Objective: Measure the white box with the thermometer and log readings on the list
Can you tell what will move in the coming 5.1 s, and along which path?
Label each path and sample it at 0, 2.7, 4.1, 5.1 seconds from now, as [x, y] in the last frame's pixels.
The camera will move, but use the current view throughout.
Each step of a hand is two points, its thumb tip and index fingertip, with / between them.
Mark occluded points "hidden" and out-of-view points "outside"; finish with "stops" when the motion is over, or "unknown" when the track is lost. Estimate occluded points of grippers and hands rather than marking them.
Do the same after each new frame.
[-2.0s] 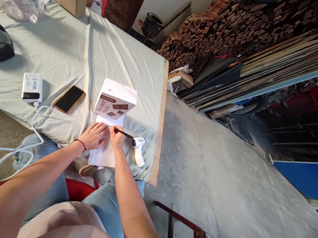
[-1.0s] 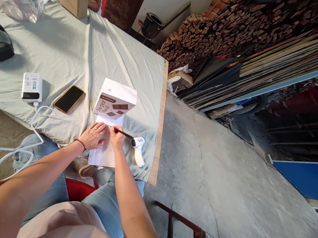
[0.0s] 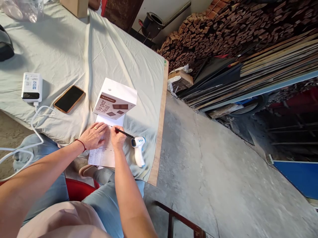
black pen: [124, 133] [107, 139] [107, 139] [112, 139]
white infrared thermometer: [138, 149] [114, 123] [123, 129] [137, 144]
right hand: [114, 126]/[113, 128] [112, 124]/[108, 124] [119, 128]/[120, 126] [120, 141]/[117, 140]

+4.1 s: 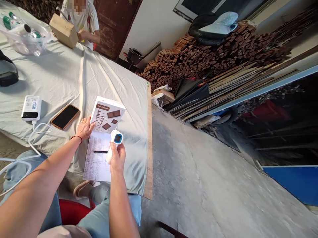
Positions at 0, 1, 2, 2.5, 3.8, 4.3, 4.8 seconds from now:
black pen: [103, 152] [107, 153] [115, 148] stops
white infrared thermometer: [115, 143] [131, 158] stops
left hand: [95, 123]/[93, 116] [98, 149]/[103, 143] [100, 156]/[103, 150] stops
right hand: [112, 142]/[113, 140] [114, 155]/[112, 154] [106, 142]/[105, 142] stops

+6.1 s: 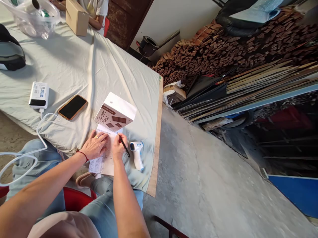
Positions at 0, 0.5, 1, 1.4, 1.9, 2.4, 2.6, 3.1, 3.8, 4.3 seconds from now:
black pen: [124, 146] [110, 146] [107, 143] stops
white infrared thermometer: [137, 153] [137, 153] [137, 151] [132, 143] [117, 134] [118, 129] [119, 127] [120, 126] stops
left hand: [106, 148]/[108, 143] [94, 134]/[98, 127] [101, 121]/[104, 111] [103, 115]/[102, 114] [103, 117]/[101, 112] stops
right hand: [119, 137]/[117, 136] [120, 150]/[120, 143] [134, 159]/[142, 155] [131, 150]/[126, 154] [114, 138]/[110, 140] [116, 134]/[111, 139] [116, 133]/[111, 138] [116, 132]/[112, 136] stops

